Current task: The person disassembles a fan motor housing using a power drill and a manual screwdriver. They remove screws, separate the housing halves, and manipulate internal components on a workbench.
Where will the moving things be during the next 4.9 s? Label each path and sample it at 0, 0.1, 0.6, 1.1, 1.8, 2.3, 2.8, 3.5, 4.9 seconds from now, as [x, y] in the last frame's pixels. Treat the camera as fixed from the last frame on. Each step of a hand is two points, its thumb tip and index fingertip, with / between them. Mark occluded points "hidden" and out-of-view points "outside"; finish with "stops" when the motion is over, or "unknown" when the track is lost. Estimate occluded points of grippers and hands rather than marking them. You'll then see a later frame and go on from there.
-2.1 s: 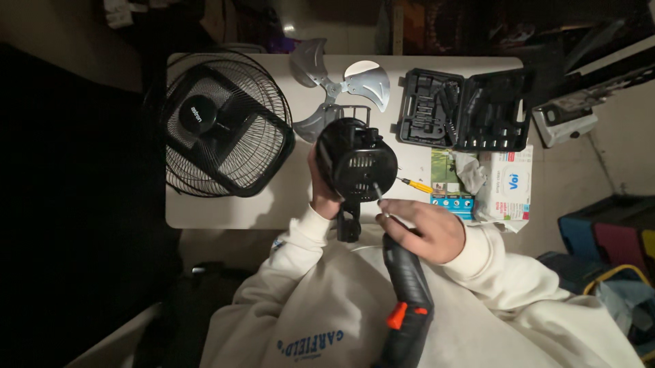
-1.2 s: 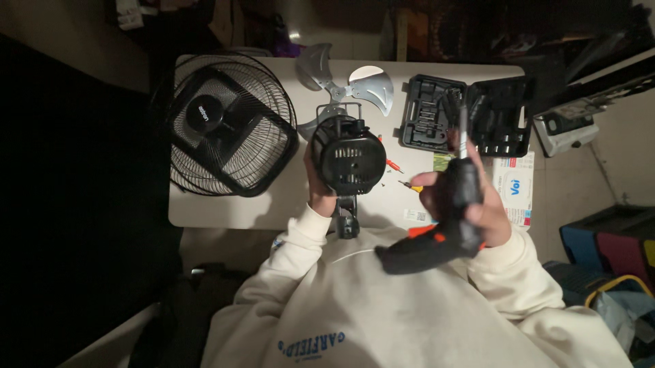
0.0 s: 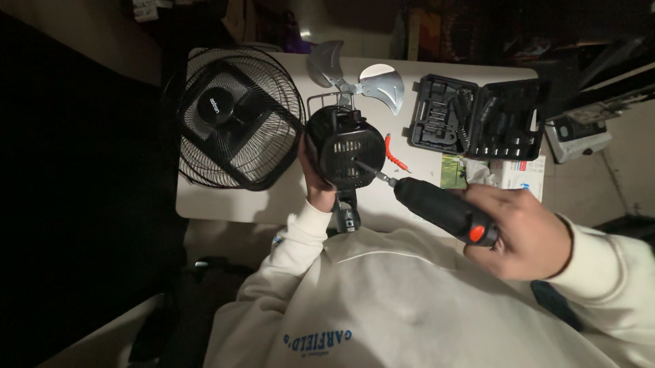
black fan motor housing: [346, 149] [347, 148] [353, 148] [351, 147] [341, 147] [345, 154] [350, 179] [348, 182] [360, 166]
black and orange cordless drill: [442, 210] [442, 208] [434, 210] [423, 205] [436, 191] [428, 193] [393, 198] [378, 196] [392, 186]
left hand: [304, 133]/[326, 120] [319, 142]/[318, 121] [345, 190]/[310, 130] [310, 133]/[328, 117] [354, 169]/[304, 133] [347, 183]/[311, 141] [351, 194]/[324, 170] [356, 206]/[330, 166] [363, 191]/[368, 176]
right hand: [476, 248]/[449, 200] [474, 248]/[456, 197] [480, 249]/[470, 195] [472, 243]/[455, 200] [439, 220]/[419, 180] [416, 193]/[402, 170] [391, 181]/[384, 175] [374, 175]/[369, 173] [389, 164]/[381, 164]

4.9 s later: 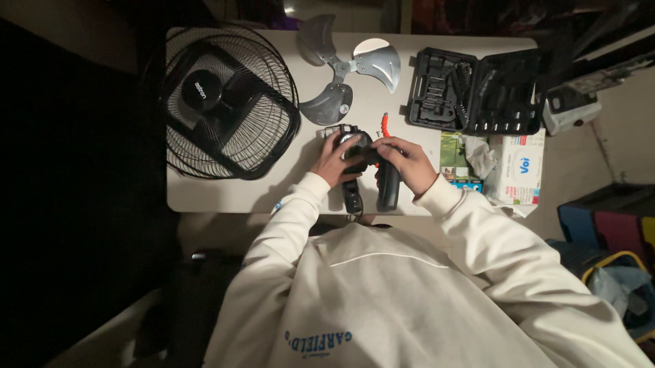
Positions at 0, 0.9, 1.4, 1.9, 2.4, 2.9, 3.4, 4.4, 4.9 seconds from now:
black fan motor housing: [352, 149] [349, 148] [350, 166] [356, 162] [356, 161] [354, 160] [359, 166] [358, 164] [354, 156]
black and orange cordless drill: [386, 172] [376, 167] [362, 159] [396, 157] [411, 159] [394, 164] [396, 145] [401, 174] [385, 176]
left hand: [356, 175]/[361, 159] [353, 167]/[362, 154] [363, 189]/[369, 170] [361, 184]/[368, 168] [362, 186]/[368, 168] [358, 182]/[366, 162] [364, 192]/[373, 175] [361, 190]/[369, 173] [359, 180]/[360, 166]
right hand: [383, 149]/[374, 149] [379, 180]/[375, 147] [371, 175]/[357, 138] [384, 178]/[383, 159] [396, 169]/[393, 163] [389, 185]/[383, 167] [380, 159]/[392, 136] [422, 177]/[407, 165] [388, 192]/[401, 175]

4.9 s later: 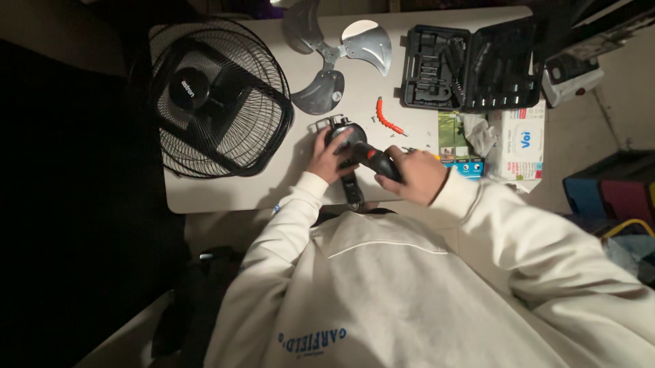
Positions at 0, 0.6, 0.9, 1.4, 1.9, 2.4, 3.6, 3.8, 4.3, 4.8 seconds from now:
black and orange cordless drill: [377, 160] [393, 154] [390, 155] [384, 155] [373, 158] [368, 157] [367, 134] [360, 127] [383, 152] [374, 152]
right hand: [381, 177]/[394, 158] [392, 166]/[387, 134] [387, 168]/[380, 137] [381, 168]/[374, 137] [375, 176]/[362, 144] [366, 173]/[355, 145] [367, 156]/[369, 121] [357, 144]/[371, 128] [381, 176]/[382, 134] [376, 161]/[370, 137]

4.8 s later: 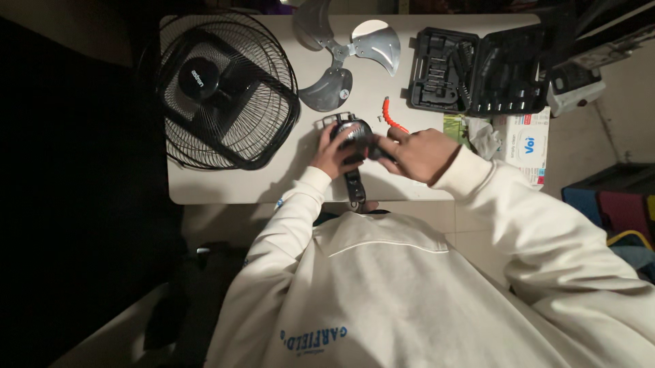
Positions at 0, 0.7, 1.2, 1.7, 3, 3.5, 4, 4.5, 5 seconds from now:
black and orange cordless drill: [382, 152] [372, 137] [383, 160] [380, 129] [462, 130] [428, 141] [425, 153] [423, 146] [439, 145]
right hand: [383, 162]/[378, 137] [380, 149]/[371, 123] [398, 175]/[365, 155] [374, 154]/[380, 131] [463, 123]/[458, 120] [449, 152]/[443, 134] [429, 164]/[416, 157] [417, 181]/[415, 157] [431, 188]/[428, 160]

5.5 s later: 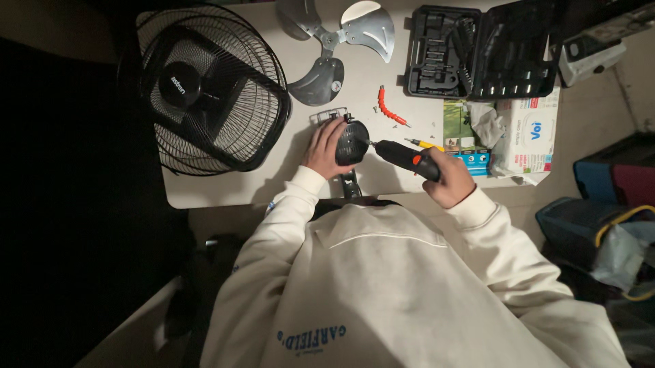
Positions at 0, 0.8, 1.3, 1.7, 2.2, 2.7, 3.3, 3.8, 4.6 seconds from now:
black fan motor housing: [348, 142] [348, 142] [348, 141] [348, 141] [349, 145] [348, 135] [337, 132] [341, 137] [344, 141]
black and orange cordless drill: [407, 158] [396, 159] [391, 157] [378, 154] [375, 145] [363, 152] [356, 146] [363, 135] [364, 125]
left hand: [353, 166]/[344, 124] [351, 169]/[343, 123] [352, 167]/[343, 121] [351, 167]/[345, 121] [357, 168]/[352, 125] [355, 159]/[346, 117] [346, 155]/[331, 114] [348, 159]/[339, 118] [351, 165]/[345, 120]
right hand: [429, 184]/[423, 156] [430, 173]/[413, 151] [424, 168]/[409, 150] [412, 164]/[390, 145] [400, 158]/[377, 127] [362, 176]/[363, 141] [366, 164]/[354, 132] [386, 148]/[358, 138] [372, 147]/[362, 147]

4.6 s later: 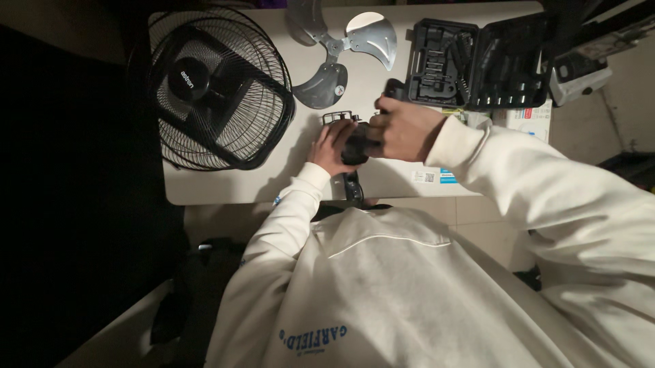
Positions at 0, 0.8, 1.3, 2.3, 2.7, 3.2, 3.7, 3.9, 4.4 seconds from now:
black and orange cordless drill: [378, 125] [383, 126] [395, 135] [383, 143] [383, 148] [401, 148] [390, 143] [386, 143] [383, 143]
left hand: [358, 168]/[354, 123] [349, 163]/[338, 118] [356, 165]/[350, 122] [358, 165]/[354, 122] [362, 170]/[358, 129] [359, 160]/[346, 121] [358, 160]/[350, 120] stops
right hand: [384, 147]/[374, 146] [383, 142]/[382, 116] [398, 151]/[392, 125] [392, 152]/[376, 147] [388, 161]/[384, 145] [391, 150]/[405, 138] [392, 159]/[391, 134] [390, 160]/[387, 139] [397, 152]/[375, 147]

